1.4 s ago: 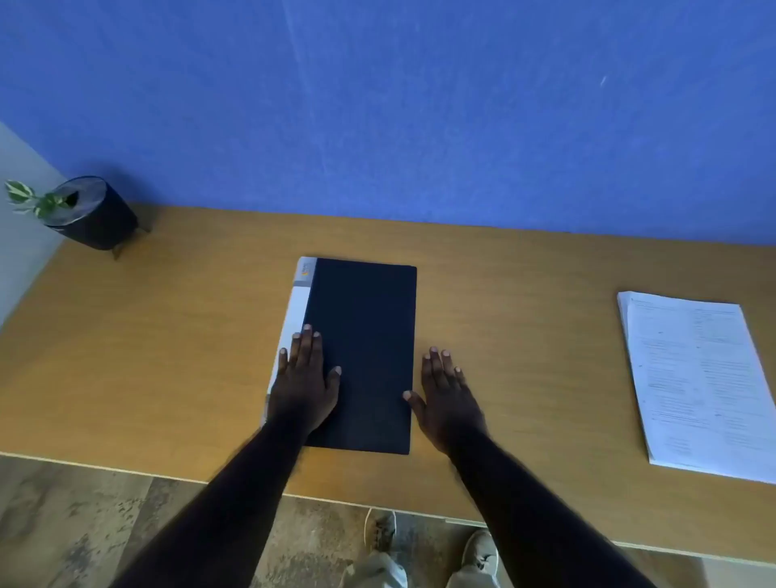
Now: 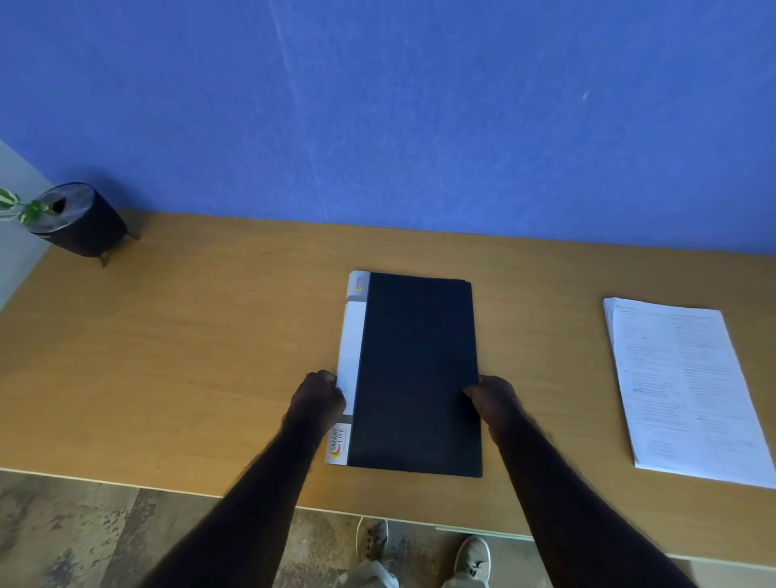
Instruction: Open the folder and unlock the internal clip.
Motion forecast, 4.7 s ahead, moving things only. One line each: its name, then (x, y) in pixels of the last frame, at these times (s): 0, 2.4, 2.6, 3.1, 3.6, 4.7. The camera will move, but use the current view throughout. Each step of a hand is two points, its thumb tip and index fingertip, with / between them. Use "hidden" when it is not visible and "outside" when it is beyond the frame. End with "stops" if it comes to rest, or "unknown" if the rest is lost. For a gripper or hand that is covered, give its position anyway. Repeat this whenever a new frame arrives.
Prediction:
left hand: (337, 388)/(338, 384) (278, 377)/(267, 369) (341, 377)/(325, 349) (419, 384)/(396, 336) (424, 385)/(397, 335) (426, 327)/(427, 334)
right hand: (468, 392)/(464, 393) (492, 444)/(515, 383) stops

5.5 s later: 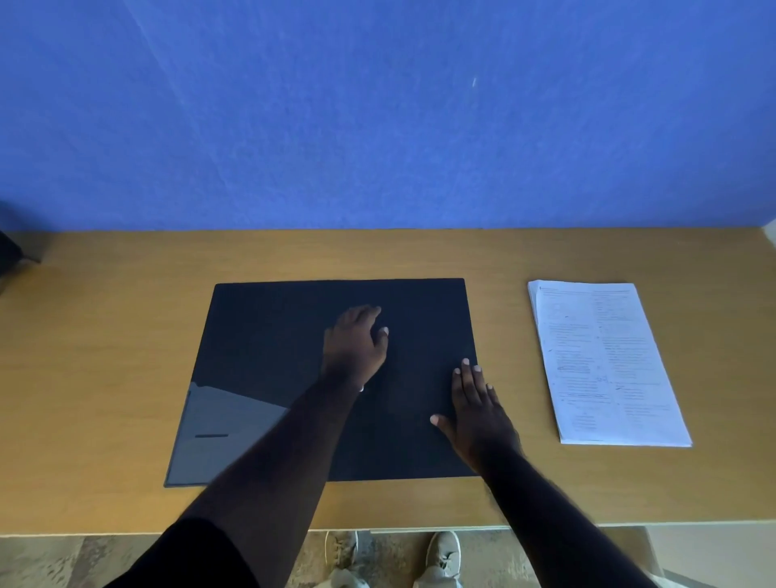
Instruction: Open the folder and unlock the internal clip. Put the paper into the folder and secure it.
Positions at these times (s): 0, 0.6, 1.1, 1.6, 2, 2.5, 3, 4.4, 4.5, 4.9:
stack of printed papers: (605, 361) (605, 361) (605, 361) (600, 361) (606, 367) (608, 336) (650, 330) (457, 378) (452, 378) (429, 371)
left hand: (382, 328)/(374, 304) (509, 363)/(492, 319) (566, 389)/(550, 350) (564, 388)/(543, 374) (551, 376)/(541, 374) (554, 310)/(559, 302) (574, 304)/(592, 290) (378, 346)/(381, 354) (352, 337)/(358, 346) (344, 328)/(343, 319)
right hand: (434, 413)/(459, 367) (538, 400)/(570, 367) (628, 409)/(668, 391) (662, 417)/(672, 406) (657, 415)/(653, 406) (654, 411)/(644, 382) (679, 360)/(693, 331) (502, 385)/(492, 377) (495, 384)/(487, 376) (470, 376)/(464, 370)

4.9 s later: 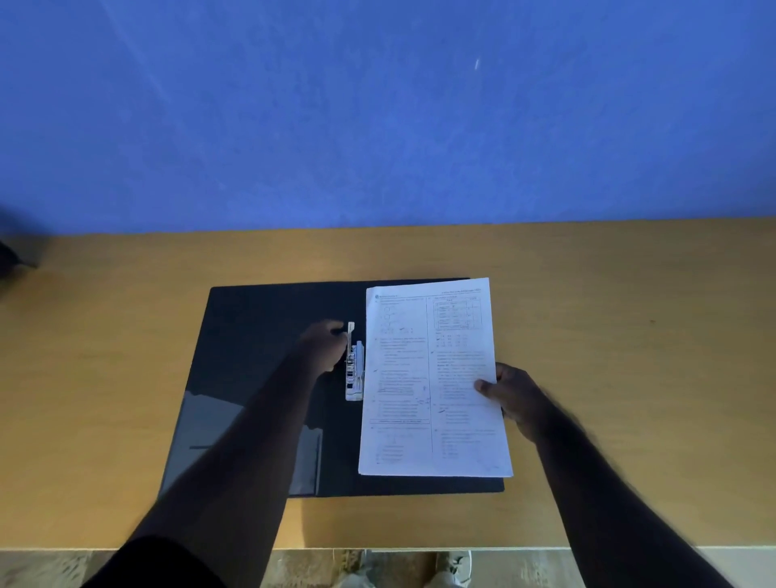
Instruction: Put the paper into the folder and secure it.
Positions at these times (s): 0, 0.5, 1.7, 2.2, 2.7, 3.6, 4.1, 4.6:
stack of printed papers: (432, 378) (418, 377) stops
left hand: (342, 333)/(341, 324) (339, 334)/(349, 337) (347, 375)/(347, 365) (348, 389)/(331, 397) (352, 395)/(333, 403) (330, 413)/(331, 412) (326, 414)/(334, 413) (318, 409)/(324, 407)
right hand: (476, 385)/(469, 378) (459, 380)/(456, 375) (460, 383)/(475, 348) (426, 403)/(433, 357) (410, 428)/(412, 377) (493, 458)/(483, 436) (485, 466)/(485, 445) (482, 458)/(488, 426)

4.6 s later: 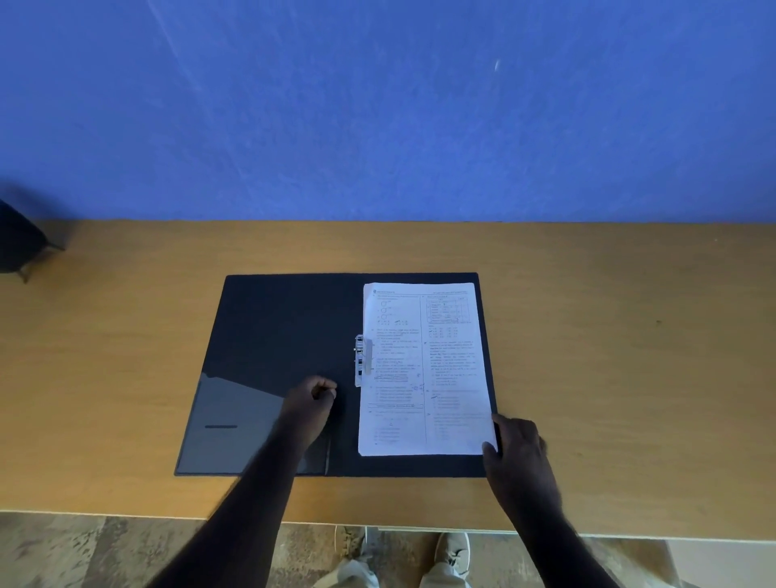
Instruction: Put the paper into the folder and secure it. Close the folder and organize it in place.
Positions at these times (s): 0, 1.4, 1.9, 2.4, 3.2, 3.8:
black folder with white spine: (346, 373) (346, 373) (420, 373) (420, 377) (418, 377) (342, 367)
left hand: (330, 393)/(337, 391) (243, 398)/(249, 411) (494, 407)/(478, 415) (507, 428)/(496, 421) (346, 436)/(337, 415) (272, 423)/(275, 408)
right hand: (487, 445)/(494, 415) (427, 444)/(437, 396) unknown

